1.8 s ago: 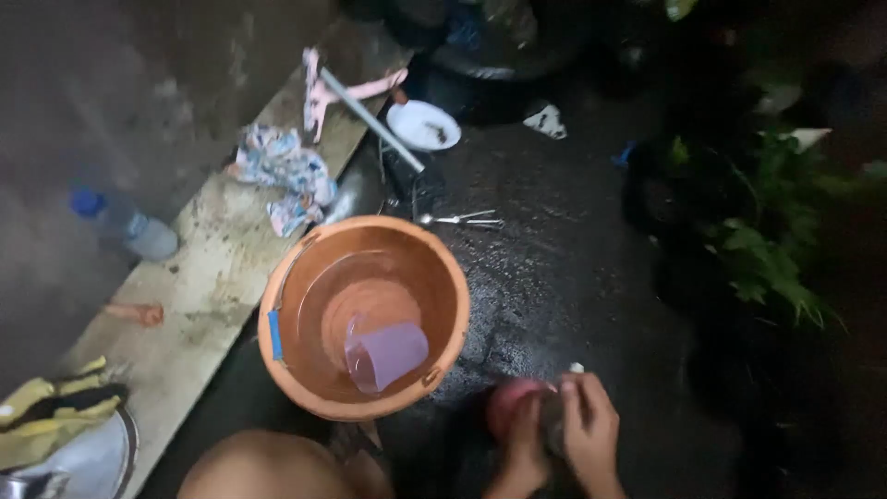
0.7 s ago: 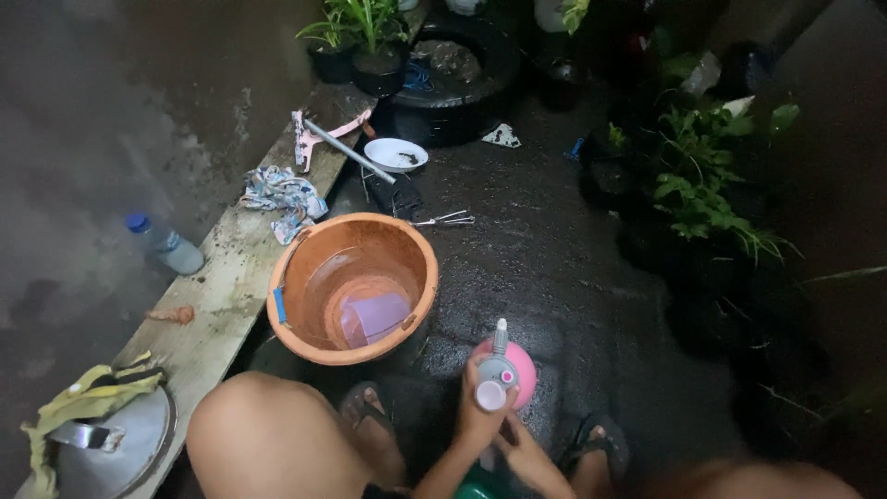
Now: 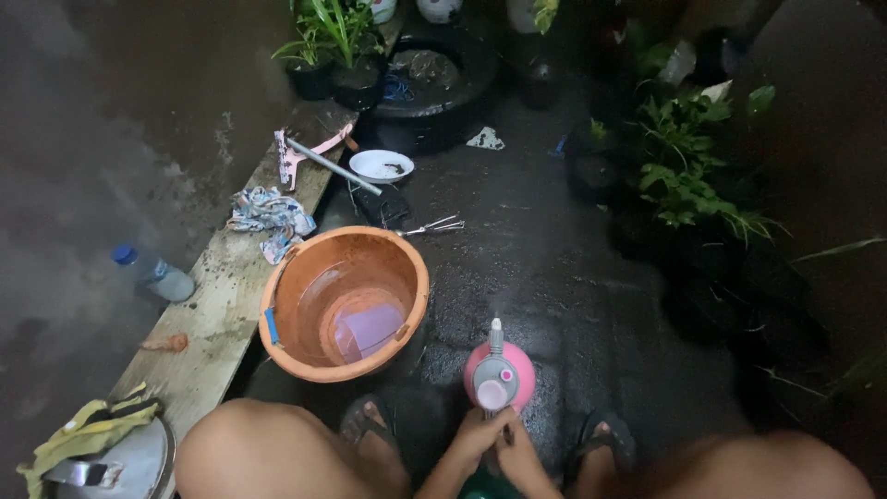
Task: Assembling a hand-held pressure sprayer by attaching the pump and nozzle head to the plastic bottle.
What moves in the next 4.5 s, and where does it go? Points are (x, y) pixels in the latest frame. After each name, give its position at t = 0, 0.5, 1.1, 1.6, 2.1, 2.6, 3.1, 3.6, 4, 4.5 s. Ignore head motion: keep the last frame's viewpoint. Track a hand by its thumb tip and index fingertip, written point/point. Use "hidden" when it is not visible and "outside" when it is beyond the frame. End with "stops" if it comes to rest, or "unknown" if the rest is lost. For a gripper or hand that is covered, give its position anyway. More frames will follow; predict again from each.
pink pressure sprayer with grey pump head: (498, 377) (487, 343) (457, 343) (462, 343) (468, 342) stops
left hand: (515, 409)/(510, 406) (511, 369)/(509, 367) (488, 373)/(485, 372) (492, 374)/(486, 377) (500, 372)/(494, 384) stops
right hand: (495, 429)/(496, 407) (496, 391)/(490, 371) (483, 393)/(480, 366) (480, 395)/(480, 369) (484, 392)/(486, 367) (482, 389)/(486, 365) (486, 392)/(490, 367) stops

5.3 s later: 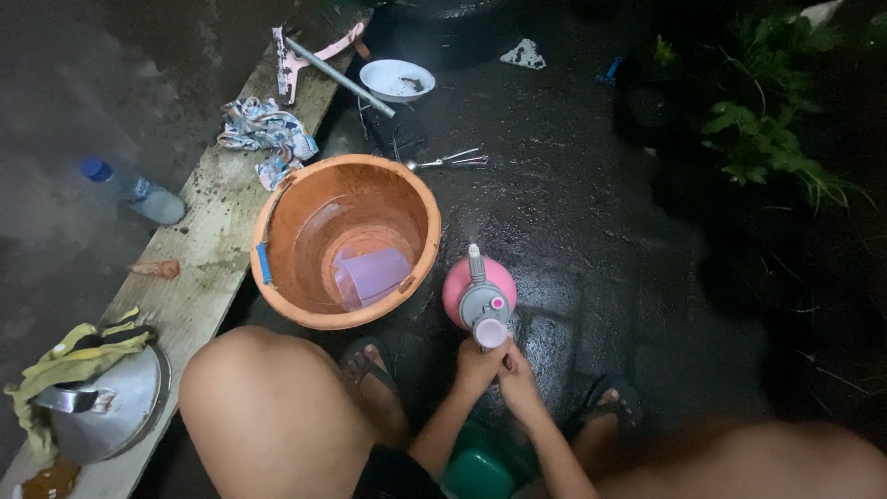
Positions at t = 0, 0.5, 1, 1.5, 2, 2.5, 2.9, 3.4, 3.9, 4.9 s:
pink pressure sprayer with grey pump head: (480, 298) (480, 298) (480, 297) (479, 295) (483, 297) (503, 300) (503, 302) (504, 302) (517, 302) (532, 314)
left hand: (510, 338)/(503, 342) (511, 337)/(503, 340) (510, 336)/(504, 336) (510, 335)/(504, 338) (511, 336)/(505, 338) (522, 351)/(516, 345) (526, 353)/(517, 345) (531, 357)/(522, 349) (530, 354)/(522, 346) (537, 359)/(528, 348)
right hand: (492, 357)/(496, 327) (491, 358)/(494, 325) (490, 352)/(492, 326) (488, 354)/(487, 327) (491, 354)/(493, 325) (500, 363)/(502, 339) (498, 364)/(504, 337) (498, 362)/(503, 340) (496, 365)/(504, 340) (509, 361)/(508, 345)

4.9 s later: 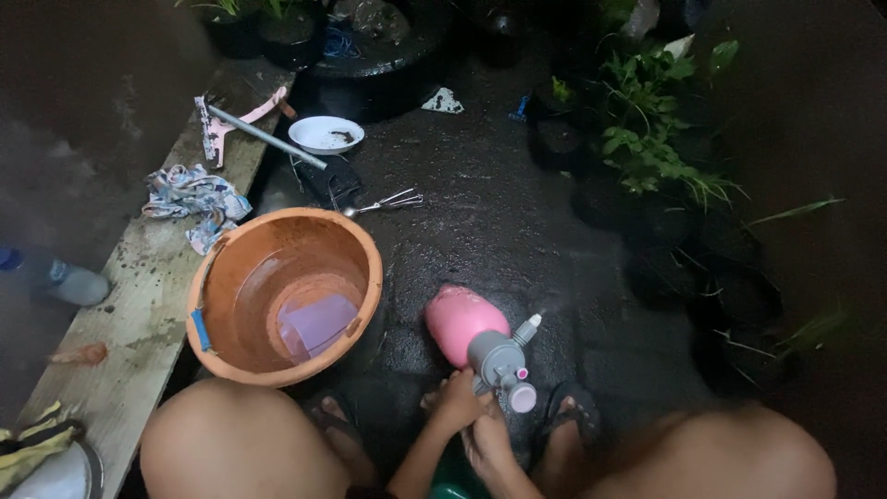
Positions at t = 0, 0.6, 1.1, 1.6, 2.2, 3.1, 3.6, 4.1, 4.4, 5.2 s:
pink pressure sprayer with grey pump head: (480, 341) (485, 343) (476, 341) (465, 338) (453, 333) (422, 335) (425, 333) stops
left hand: (491, 383)/(482, 375) (495, 384)/(485, 376) (489, 382)/(480, 373) (484, 383)/(475, 376) (475, 377)/(465, 369) (444, 371)/(442, 369) stops
right hand: (464, 391)/(462, 375) (485, 389)/(461, 378) (468, 394)/(463, 381) (466, 404)/(467, 382) (459, 393)/(452, 377) (431, 396)/(431, 363) (430, 392)/(433, 363) (434, 393)/(437, 367) stops

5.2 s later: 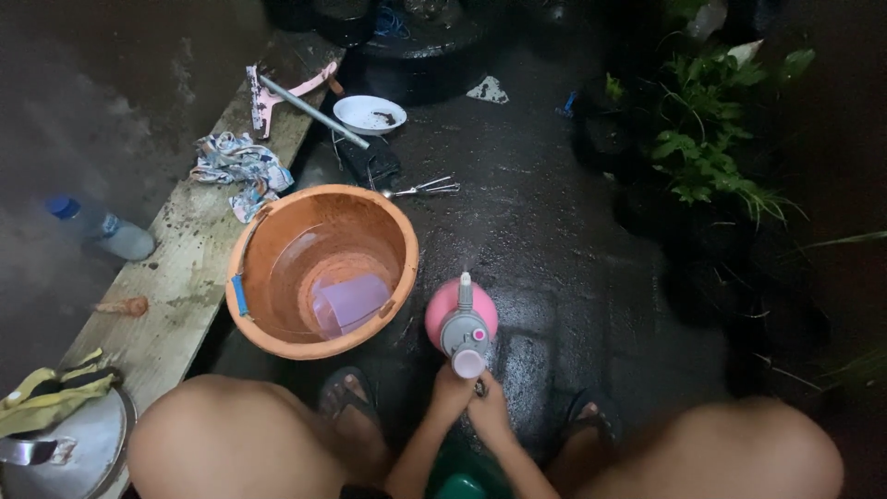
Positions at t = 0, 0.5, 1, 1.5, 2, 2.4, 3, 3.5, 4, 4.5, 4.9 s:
pink pressure sprayer with grey pump head: (462, 323) (461, 323) (463, 321) (467, 323) (466, 323) (479, 336) (484, 337) (492, 339) (502, 342) (507, 342) (509, 342)
left hand: (480, 365)/(474, 365) (480, 365)/(478, 361) (481, 369)/(478, 366) (484, 365)/(481, 363) (484, 367)/(478, 363) (486, 390)/(484, 375) (493, 391)/(490, 382) (497, 392)/(496, 390) (504, 398)/(499, 397) (505, 399)/(502, 398) (507, 401)/(504, 406)
right hand: (464, 388)/(464, 360) (462, 386)/(462, 362) (463, 383)/(464, 359) (466, 383)/(466, 361) (465, 383)/(465, 362) (471, 397)/(480, 380) (472, 396)/(483, 380) (475, 400)/(483, 383) (487, 393)/(481, 391) (493, 390)/(488, 378) (491, 390)/(487, 378)

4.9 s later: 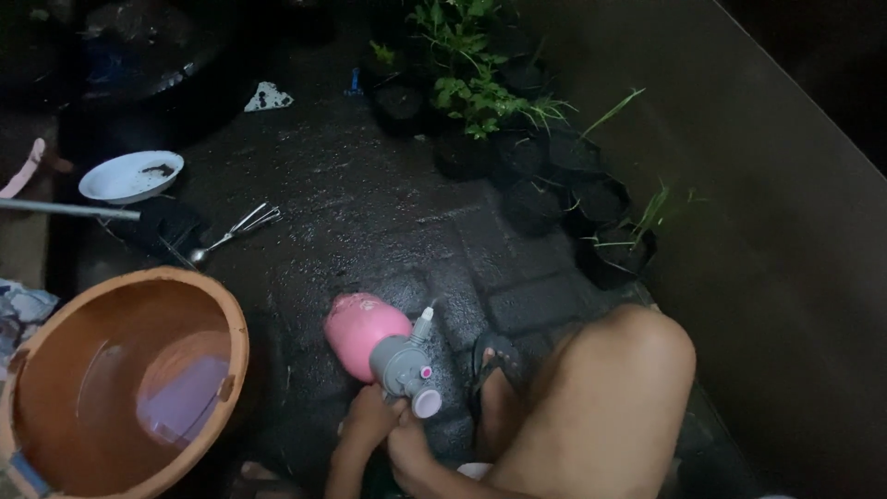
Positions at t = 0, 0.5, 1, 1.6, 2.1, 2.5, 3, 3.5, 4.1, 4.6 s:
pink pressure sprayer with grey pump head: (383, 348) (388, 350) (391, 352) (389, 348) (379, 348) (369, 348) (356, 350) (354, 349) (350, 348) (331, 356)
left hand: (401, 405)/(403, 410) (407, 405)/(399, 401) (408, 406)/(398, 398) (408, 404)/(401, 405) (403, 402)/(393, 398) (397, 398)/(397, 396) (389, 395)/(389, 389) (387, 392)/(382, 391) (379, 390)/(379, 385) (368, 387)/(366, 391)

